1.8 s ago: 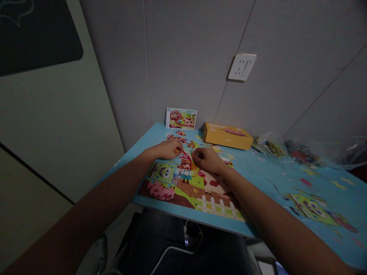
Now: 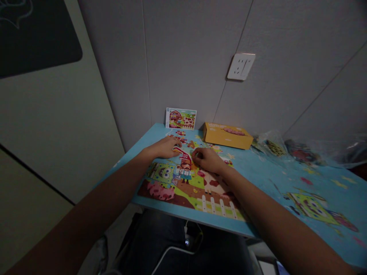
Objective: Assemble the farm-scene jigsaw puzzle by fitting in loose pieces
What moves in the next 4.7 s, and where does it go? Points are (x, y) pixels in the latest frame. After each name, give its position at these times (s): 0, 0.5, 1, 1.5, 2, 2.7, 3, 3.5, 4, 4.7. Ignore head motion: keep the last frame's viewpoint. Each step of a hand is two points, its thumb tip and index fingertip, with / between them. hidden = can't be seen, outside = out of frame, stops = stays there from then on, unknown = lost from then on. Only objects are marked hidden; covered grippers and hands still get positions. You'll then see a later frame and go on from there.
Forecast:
red, white and yellow barn-roof puzzle piece: hidden hidden hidden (173, 138) (173, 138) (172, 140) (174, 144) (177, 151) (177, 155) (178, 150)
left hand: (179, 154)/(182, 149) (178, 154)/(183, 154) (179, 153)/(182, 146) (172, 138)/(168, 137) (170, 148)/(162, 148) (174, 135)/(174, 134) (181, 153)/(182, 146) (177, 155)/(179, 147) (177, 162)/(182, 153) (177, 149)/(175, 148)

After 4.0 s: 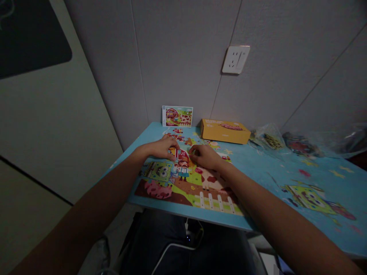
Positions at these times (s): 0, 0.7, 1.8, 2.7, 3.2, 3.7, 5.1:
left hand: (175, 160)/(179, 151) (174, 147)/(172, 146) (172, 161)/(176, 152) (173, 159)/(176, 152) (177, 160)/(177, 153) stops

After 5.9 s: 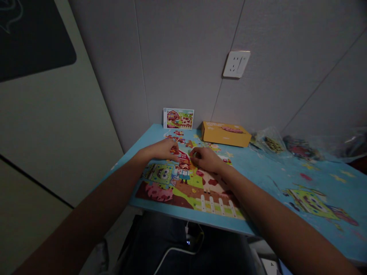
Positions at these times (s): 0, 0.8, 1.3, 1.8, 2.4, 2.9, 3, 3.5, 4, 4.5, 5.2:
left hand: (179, 162)/(177, 153) (177, 159)/(178, 153) (176, 162)/(178, 155) (177, 163)/(180, 156) (176, 166)/(177, 156) (176, 161)/(175, 153) (176, 161)/(176, 153) (176, 163)/(176, 155) (177, 163)/(177, 155) (176, 164)/(177, 154) (183, 146)/(186, 146)
right hand: (194, 158)/(191, 157) (193, 159)/(191, 158) (192, 158)/(191, 157) (193, 159)/(191, 157) (193, 158)/(191, 157) (193, 158)/(191, 158) (193, 158)/(191, 158) (193, 159)/(191, 157) (192, 158)/(191, 157) (193, 159)/(191, 158) (186, 159)/(191, 162)

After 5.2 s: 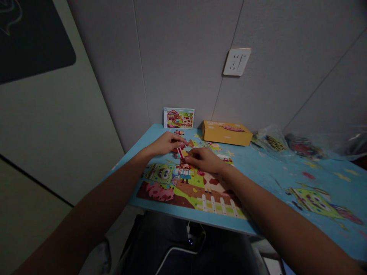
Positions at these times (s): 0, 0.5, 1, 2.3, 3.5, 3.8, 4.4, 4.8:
red, white and yellow barn-roof puzzle piece: (180, 152) (185, 153) (186, 154) (188, 152) (173, 133) (170, 137) (174, 140) (174, 140)
left hand: (184, 146)/(186, 145) (182, 151)/(187, 152) (181, 151)/(187, 154) (184, 154)/(183, 154) (164, 130)/(166, 131) (165, 134)/(164, 133) (162, 144)/(161, 143) (175, 141)/(165, 134)
right hand: (186, 159)/(192, 161) (189, 157)/(194, 160) (187, 157)/(194, 161) (186, 158)/(192, 161) (193, 143)/(192, 160) (192, 145)/(192, 160) (190, 147)/(195, 162) (189, 149)/(195, 163)

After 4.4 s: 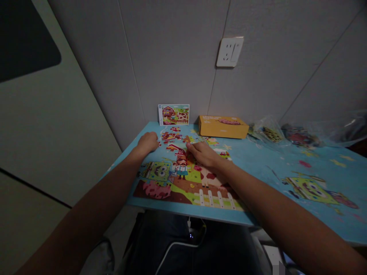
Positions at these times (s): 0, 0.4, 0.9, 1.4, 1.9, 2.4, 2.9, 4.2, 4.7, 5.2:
red, white and yellow barn-roof puzzle piece: (169, 137) (169, 137) (169, 137) (169, 137) (169, 137) (170, 137) (168, 138) (181, 147) stops
left hand: (159, 142)/(157, 141) (171, 138)/(161, 132) (175, 143)/(172, 135) (176, 145)/(176, 138) (176, 145)/(173, 140) (170, 142)/(167, 142) (170, 143)/(163, 142) (187, 143)/(185, 143) (187, 142)/(185, 144) (187, 149)/(187, 148)
right hand: (185, 144)/(192, 158) (185, 145)/(192, 159) (185, 151)/(190, 159) (185, 154)/(190, 159) (186, 155)/(188, 158) (186, 155)/(189, 159) (186, 155)/(188, 159) (190, 151)/(188, 153) (186, 151)/(187, 153) (186, 152)/(188, 156)

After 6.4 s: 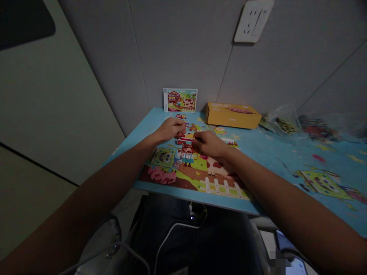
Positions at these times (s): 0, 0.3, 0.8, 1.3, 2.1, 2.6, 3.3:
left hand: (186, 129)/(183, 134) (185, 129)/(183, 132) (187, 126)/(183, 131) (191, 140)/(188, 137) (193, 131)/(191, 133) (196, 138)/(194, 135) (194, 139)/(195, 136)
right hand: (195, 141)/(197, 147) (194, 141)/(197, 146) (193, 133)/(198, 141) (191, 135)/(194, 140) stops

